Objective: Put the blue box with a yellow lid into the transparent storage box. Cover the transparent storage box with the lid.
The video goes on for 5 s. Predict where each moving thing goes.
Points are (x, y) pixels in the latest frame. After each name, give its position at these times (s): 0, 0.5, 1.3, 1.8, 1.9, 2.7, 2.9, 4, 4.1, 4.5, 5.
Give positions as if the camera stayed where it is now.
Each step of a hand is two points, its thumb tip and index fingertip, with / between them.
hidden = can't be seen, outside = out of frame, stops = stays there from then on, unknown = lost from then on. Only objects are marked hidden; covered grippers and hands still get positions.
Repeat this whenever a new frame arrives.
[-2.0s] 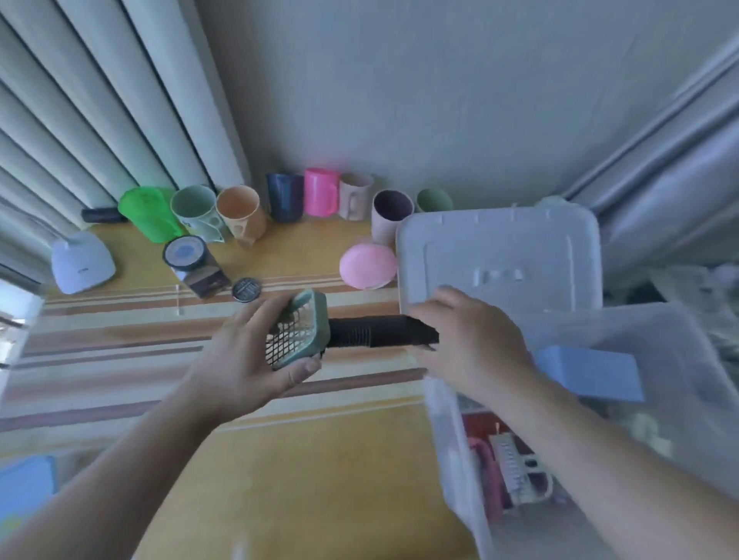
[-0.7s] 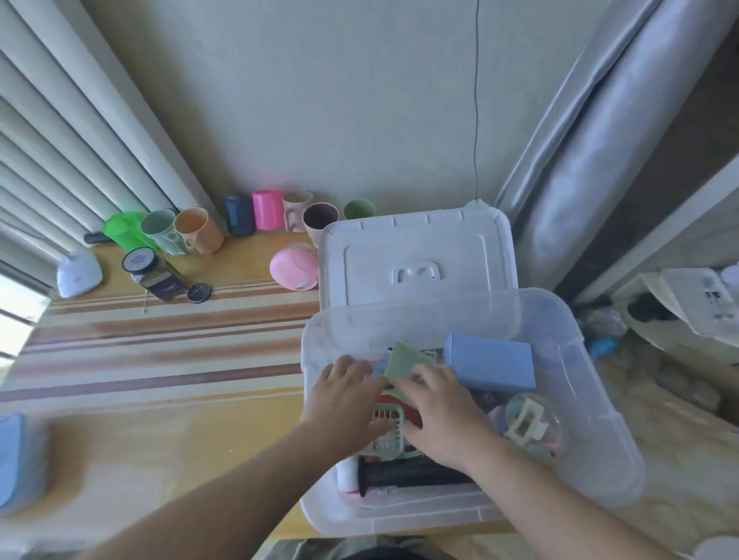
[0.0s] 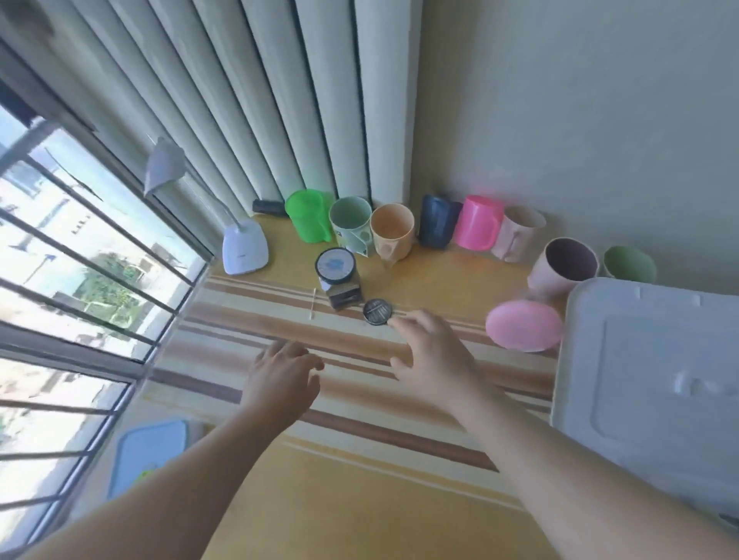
small round black tin: (378, 312) (378, 312) outside outside outside outside stops
cotton swab: (313, 304) (318, 298) (593, 459) hidden hidden hidden hidden hidden hidden hidden hidden
round pink and clear container: (524, 324) (524, 324) (524, 324) (524, 324) (524, 324) (524, 324) (524, 324) (484, 377) (508, 391) outside outside
left hand: (317, 372)/(323, 364) (303, 307)/(300, 310) (596, 469)/(612, 462) outside outside outside outside (473, 412)/(470, 341) (483, 423)/(488, 352) outside outside
right hand: (394, 358)/(392, 319) (362, 320)/(385, 296) outside outside outside outside outside (489, 410)/(476, 344) (508, 445)/(505, 338) outside outside

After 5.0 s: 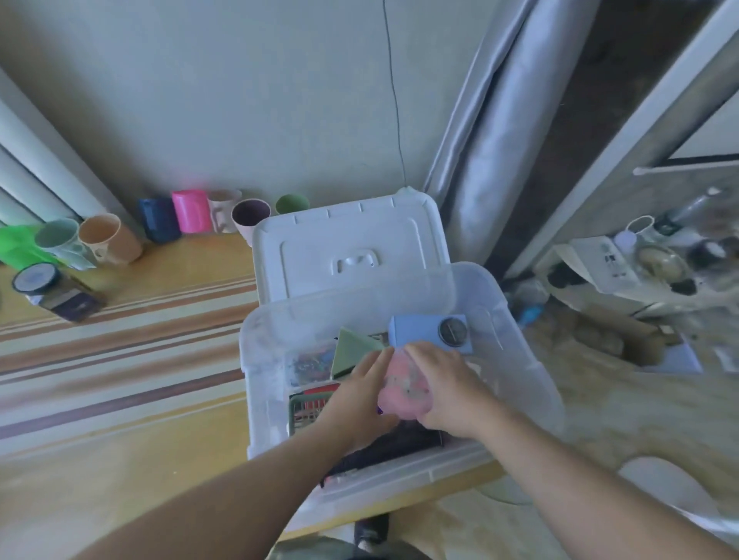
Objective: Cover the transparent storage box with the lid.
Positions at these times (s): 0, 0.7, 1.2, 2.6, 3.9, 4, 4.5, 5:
coffee jar with dark lid: (58, 292) (58, 292) (58, 292) (247, 332) (292, 371) hidden hidden hidden
blue box with yellow cap: outside outside outside outside outside outside outside (50, 480)
left hand: (400, 417)/(392, 344) (316, 383)/(327, 341) (17, 360)/(17, 332) (212, 306)/(224, 279) (213, 392)/(217, 363) (131, 403)/(136, 379) outside outside
right hand: (416, 418)/(404, 360) (339, 375)/(338, 332) (69, 315)/(53, 292) (222, 397)/(205, 268) (287, 379)/(271, 351) (242, 385)/(228, 365) outside (41, 495)/(0, 435)

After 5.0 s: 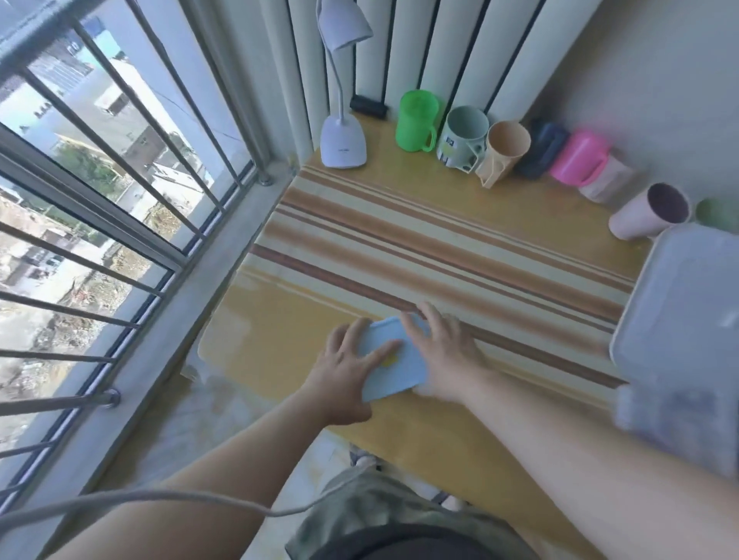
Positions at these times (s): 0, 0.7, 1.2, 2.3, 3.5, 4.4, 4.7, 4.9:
blue box with yellow cap: (390, 358) (738, 367) outside outside outside hidden hidden hidden
white storage box lid with handle: (691, 314) (691, 314) (691, 314) (724, 321) outside outside outside outside
transparent storage box: (681, 425) (681, 425) (681, 425) (681, 425) (681, 425) outside outside outside
left hand: (364, 404)/(396, 338) (696, 393)/outside outside outside outside outside outside outside
right hand: (417, 384)/(403, 311) (734, 451)/outside outside outside outside outside outside outside

